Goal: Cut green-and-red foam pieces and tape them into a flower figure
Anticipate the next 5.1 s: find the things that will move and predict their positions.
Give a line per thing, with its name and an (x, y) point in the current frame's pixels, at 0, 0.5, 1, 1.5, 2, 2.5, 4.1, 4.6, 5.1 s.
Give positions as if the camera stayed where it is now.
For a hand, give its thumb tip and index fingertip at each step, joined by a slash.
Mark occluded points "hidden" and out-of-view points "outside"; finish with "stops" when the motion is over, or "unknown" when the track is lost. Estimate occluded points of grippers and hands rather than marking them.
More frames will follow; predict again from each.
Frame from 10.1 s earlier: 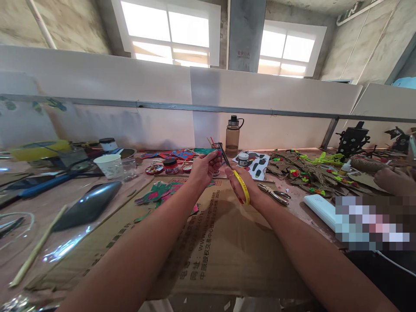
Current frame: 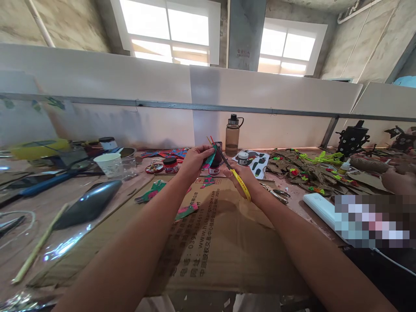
scissors with yellow and red handles: (235, 174) (234, 173) (234, 173) (236, 172) (237, 172) (235, 176) hidden hidden (261, 161)
green-and-red foam piece: (213, 156) (216, 161) (213, 159) (211, 163) (201, 180) (196, 195) stops
left hand: (218, 151)/(216, 152) (223, 154)/(219, 156) (221, 154)/(218, 154) (217, 155)/(212, 155) (209, 175)/(206, 171) (226, 167)/(219, 174) (235, 186)/(235, 187) unknown
right hand: (222, 168)/(222, 173) (223, 165)/(222, 170) (222, 168)/(223, 175) (225, 167)/(226, 174) (227, 163)/(233, 178) (225, 168)/(232, 182) unknown

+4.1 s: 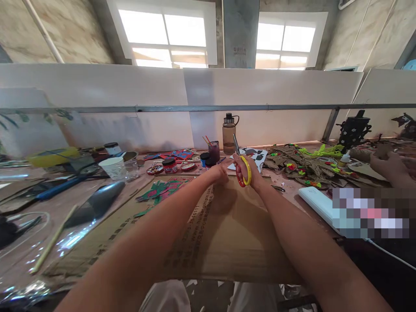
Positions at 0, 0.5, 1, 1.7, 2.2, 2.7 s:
scissors with yellow and red handles: hidden hidden (253, 156) (254, 153) (248, 158) (234, 174)

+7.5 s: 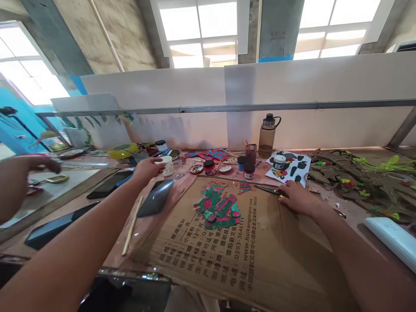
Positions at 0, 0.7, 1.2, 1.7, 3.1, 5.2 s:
yellow tape roll: (123, 151) hidden hidden (160, 144) (265, 201) (276, 209)
right hand: (280, 198)/(278, 191) (280, 198)/(278, 190) (280, 198)/(278, 190) (290, 198)/(285, 190) (265, 200)/(266, 181) (282, 187)/(272, 193)

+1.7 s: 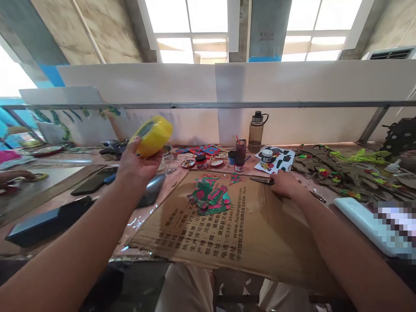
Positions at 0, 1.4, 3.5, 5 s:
yellow tape roll: (151, 137) (250, 184) (259, 189) (266, 188)
left hand: (141, 138)/(147, 138) (233, 161)/(257, 166) (249, 173)/(261, 179) (265, 197)/(266, 181)
right hand: (275, 186)/(271, 181) (252, 185)/(253, 170) (266, 173)/(258, 180) unknown

